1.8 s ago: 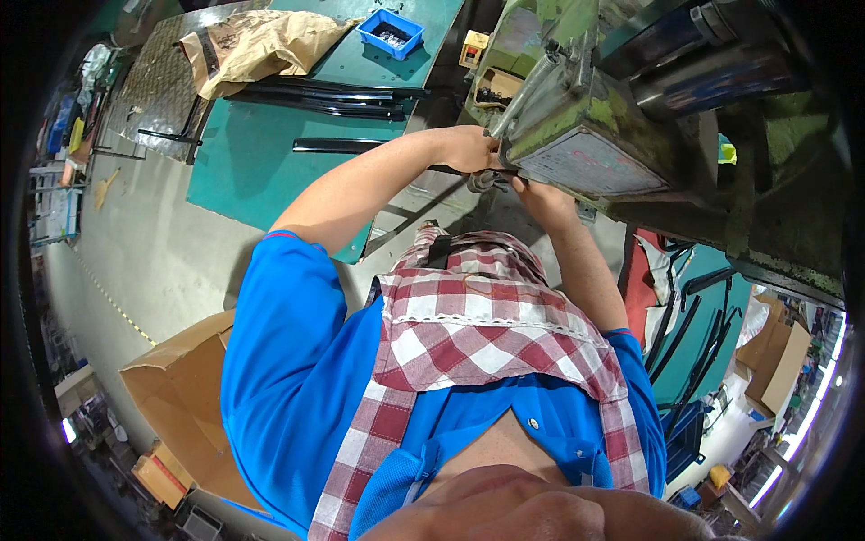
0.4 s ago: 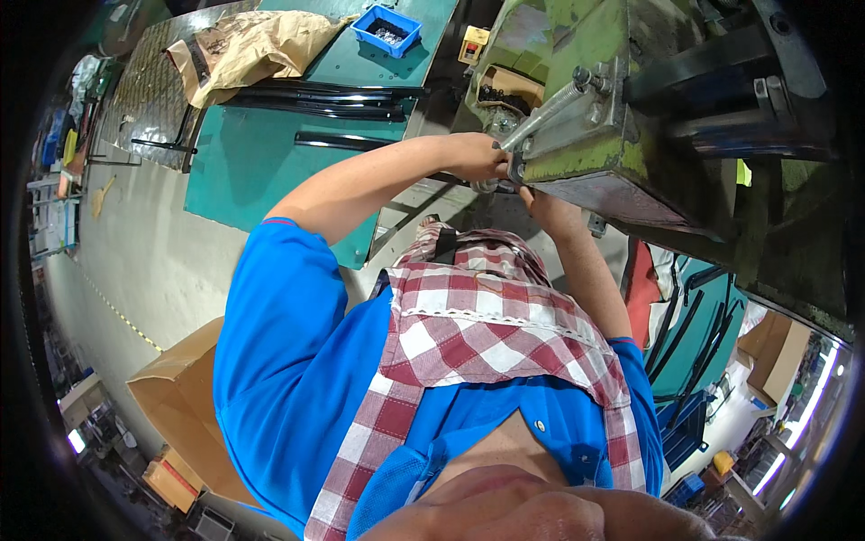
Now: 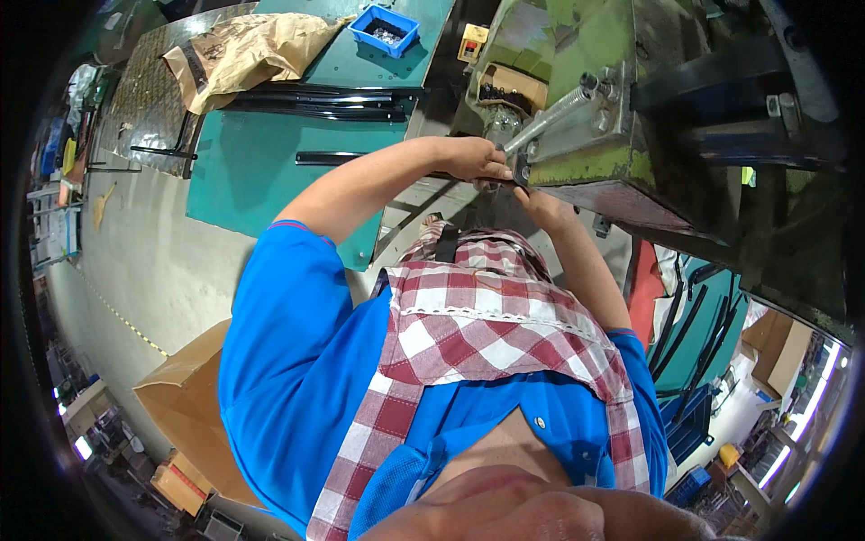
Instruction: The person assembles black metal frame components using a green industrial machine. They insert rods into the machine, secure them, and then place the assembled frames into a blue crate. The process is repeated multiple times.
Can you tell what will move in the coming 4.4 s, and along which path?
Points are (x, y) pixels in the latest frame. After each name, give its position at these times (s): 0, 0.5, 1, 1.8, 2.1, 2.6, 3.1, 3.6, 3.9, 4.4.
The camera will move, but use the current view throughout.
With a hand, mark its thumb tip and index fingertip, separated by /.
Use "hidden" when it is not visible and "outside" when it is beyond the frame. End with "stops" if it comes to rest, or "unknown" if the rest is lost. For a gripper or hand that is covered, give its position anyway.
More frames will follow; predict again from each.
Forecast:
black metal tube frame: (457, 174) (477, 173) (501, 178) (564, 235) (568, 222) (588, 195) (706, 236) (731, 279) (715, 275) (629, 278)
left hand: (506, 180)/(497, 178) (518, 177)/(503, 180) (505, 199)/(493, 195) (515, 265)/(494, 271) (495, 297)/(493, 281) (493, 284)/(494, 266) (621, 330)/(640, 312) (603, 199)/(626, 166) (590, 245)/(584, 244) (539, 294)/(530, 294)
right hand: (527, 180)/(531, 159) (536, 192)/(544, 178) (538, 193)/(542, 172) (572, 264)/(571, 248) (564, 286)/(564, 274) (561, 282)/(564, 270) (570, 292)/(578, 288) (629, 387)/(617, 396) (663, 391)/(663, 396) (652, 365)/(670, 372)

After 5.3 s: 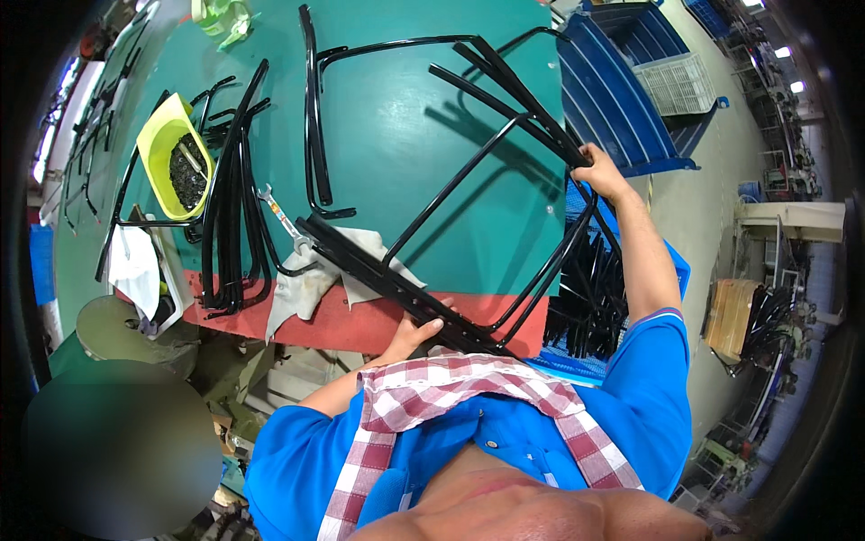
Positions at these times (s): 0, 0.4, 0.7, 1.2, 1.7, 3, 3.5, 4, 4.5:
black metal tube frame: (453, 187) (477, 148) (590, 209) (540, 280) (560, 298) hidden hidden hidden hidden
stack of black metal tube frames: (473, 216) (563, 260) (614, 264) (558, 289) (571, 302) (547, 265) (547, 265) (547, 265) hidden
black frame with curved bar: (579, 197) (579, 197) (579, 197) (579, 197) (579, 197) (549, 194) (614, 274) (510, 273) hidden
left hand: (441, 320)/(447, 304) (433, 288)/(440, 278) (533, 188)/(521, 184) (516, 267)/(514, 241) (537, 285)/(537, 268) (458, 286)/(465, 268) (455, 273)/(462, 259) (453, 273)/(460, 257) (390, 337)/(392, 323)
right hand: (576, 174)/(578, 158) (627, 157)/(638, 128) (645, 231)/(643, 227) (564, 322)/(565, 321) (582, 339)/(584, 336) (511, 195)/(509, 198) (561, 299)/(561, 291) (461, 313)/(459, 303) (481, 285)/(480, 276)

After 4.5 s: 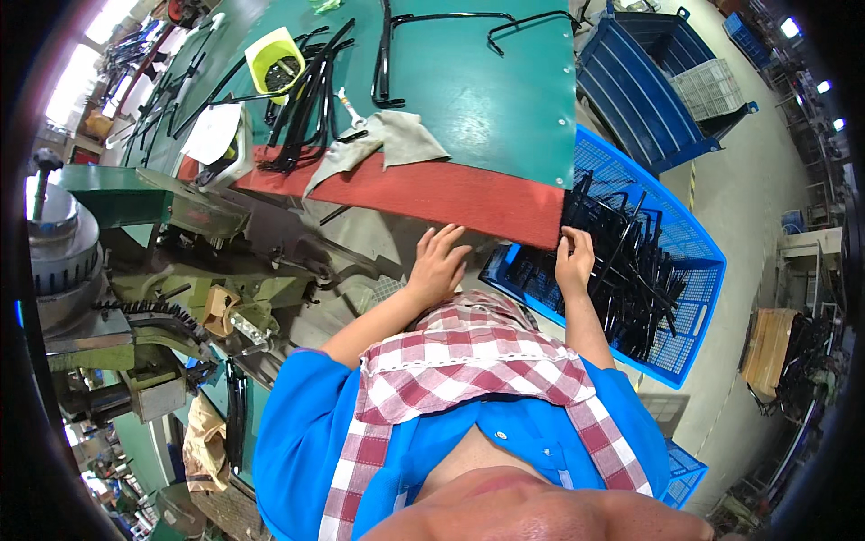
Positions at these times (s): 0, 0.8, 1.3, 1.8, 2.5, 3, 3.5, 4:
bent black tube: (530, 19) (530, 19) (508, 15) (375, 33) (391, 23) (383, 52) (393, 49) (384, 88)
black bar with hooked tube: (384, 47) (384, 47) (384, 47) (384, 47) (369, 48) (348, 85) (332, 99) (332, 99)
left hand: (464, 266)/(470, 248) (367, 265)/(364, 248) (368, 263)/(364, 247) (365, 256)/(361, 238) (356, 281)/(348, 268) (363, 273)/(355, 260) (374, 299)/(364, 288) (371, 321)/(361, 312)
right hand: (564, 238)/(565, 230) (476, 79)/(485, 59) (467, 48)/(474, 48) (401, 101)/(405, 101) (381, 90)/(391, 80) (369, 126)/(371, 123) (380, 104)/(380, 99) (408, 15)/(393, 24)

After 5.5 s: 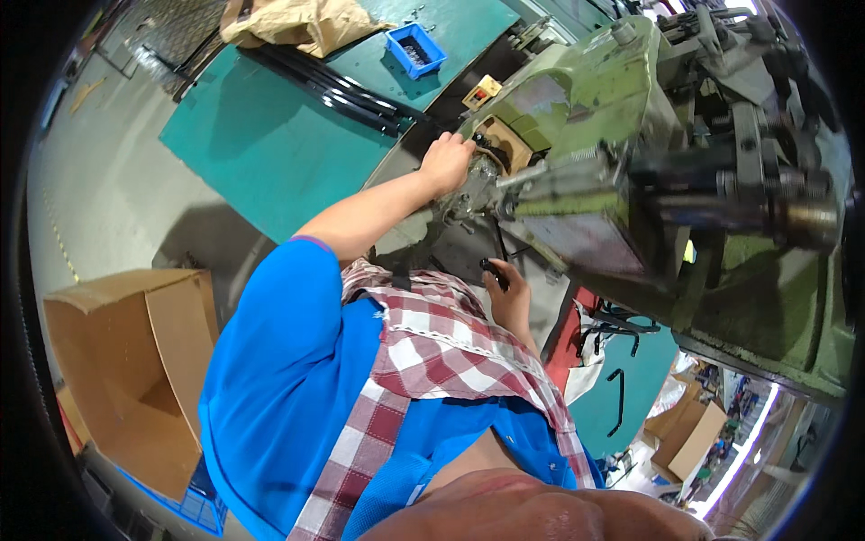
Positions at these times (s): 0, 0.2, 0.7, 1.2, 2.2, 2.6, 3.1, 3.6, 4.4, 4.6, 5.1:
bent black tube: (495, 268) (472, 275) (462, 298) (462, 285) (472, 285) (469, 282) (474, 289) (470, 298) (458, 262) (472, 254) (500, 238)
left hand: (465, 162)/(471, 155) (502, 146)/(504, 143) (509, 164)/(507, 162) (507, 162)/(507, 164) (527, 163)/(520, 162) (507, 119)/(504, 111) (520, 177)/(519, 178) (512, 167)/(511, 166) (486, 231)/(488, 225) stops
right hand: (488, 277)/(492, 266) (482, 293)/(488, 280) (467, 320)/(476, 309) (468, 296)/(473, 282) (477, 312)/(484, 297) (475, 305)/(482, 290) (472, 302)/(479, 286) (473, 325)/(477, 310) (465, 278)/(468, 264) (478, 268)/(483, 254) (494, 247)/(497, 236)

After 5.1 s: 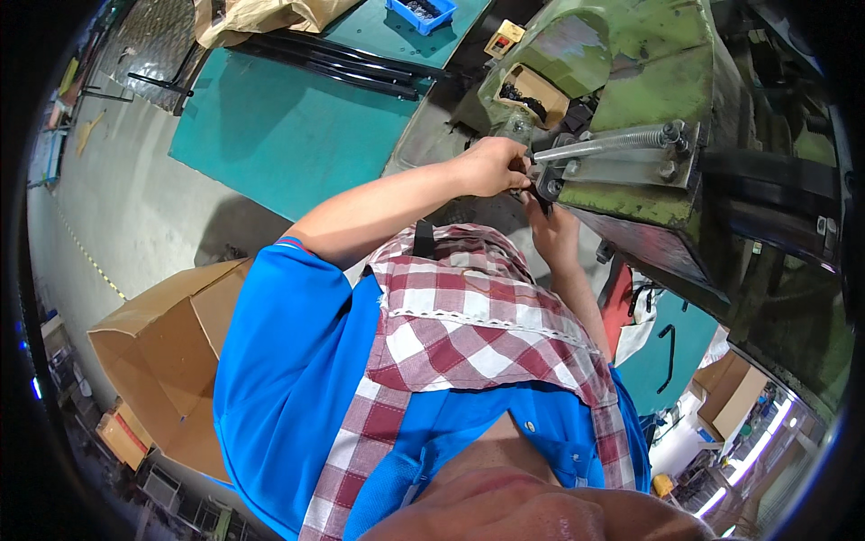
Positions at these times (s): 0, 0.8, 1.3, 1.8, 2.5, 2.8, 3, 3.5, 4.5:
bent black tube: (534, 193) (531, 193) (517, 201) (518, 178) hidden hidden hidden hidden hidden
long black metal bar: (331, 73) (338, 68) (374, 124) (450, 165) (502, 137) (496, 139) (486, 143) (481, 145) (503, 170)
left hand: (523, 183)/(520, 174) (381, 89)/(380, 87) (412, 147)/(419, 134) (480, 203)/(489, 185) (517, 152)/(518, 135) (513, 146)/(506, 141) (502, 148)/(493, 142) (509, 147)/(492, 132) (542, 99)/(539, 102)
right hand: (529, 202)/(531, 190) (534, 213)/(533, 196) (544, 204)/(555, 194) (534, 229)/(543, 215) (620, 223)/(616, 218) (604, 221)/(600, 214) (595, 219)/(592, 216) (502, 186)/(524, 162) (528, 214)/(536, 196)

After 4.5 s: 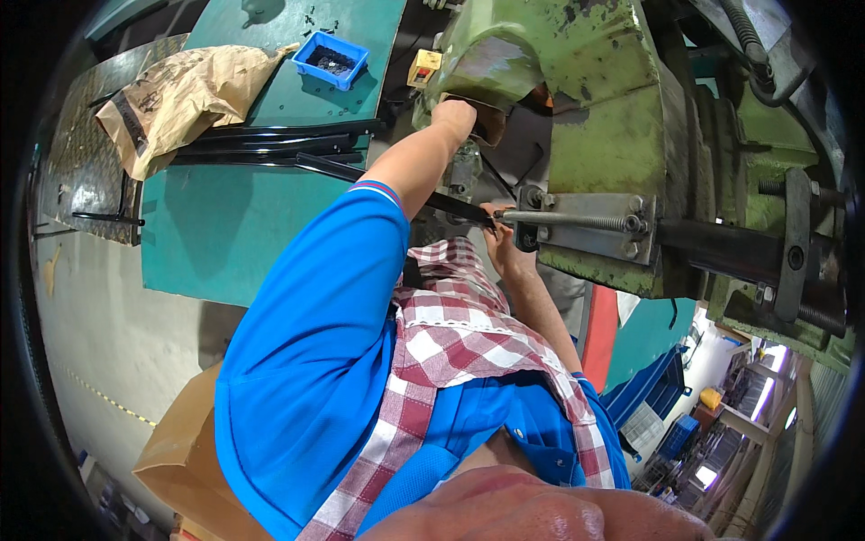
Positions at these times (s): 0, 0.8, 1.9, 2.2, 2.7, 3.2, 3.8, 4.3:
long black metal bar: (453, 206) (453, 204) (426, 193) (423, 192) (417, 197) (416, 188) (429, 185) (424, 192)
left hand: (462, 119)/(461, 122) (489, 156)/(490, 152) (484, 189)/(468, 190) (484, 198)/(471, 191) (472, 192)/(464, 184) (471, 189)/(464, 182) (475, 195)/(452, 188) (478, 198)/(452, 188)
right hand: (485, 226)/(486, 208) (513, 221)/(527, 196) (485, 198)/(487, 183) (484, 197)/(486, 186) (479, 199)/(479, 184) (486, 194)/(485, 183) (478, 197)/(485, 181) (479, 198)/(484, 183)

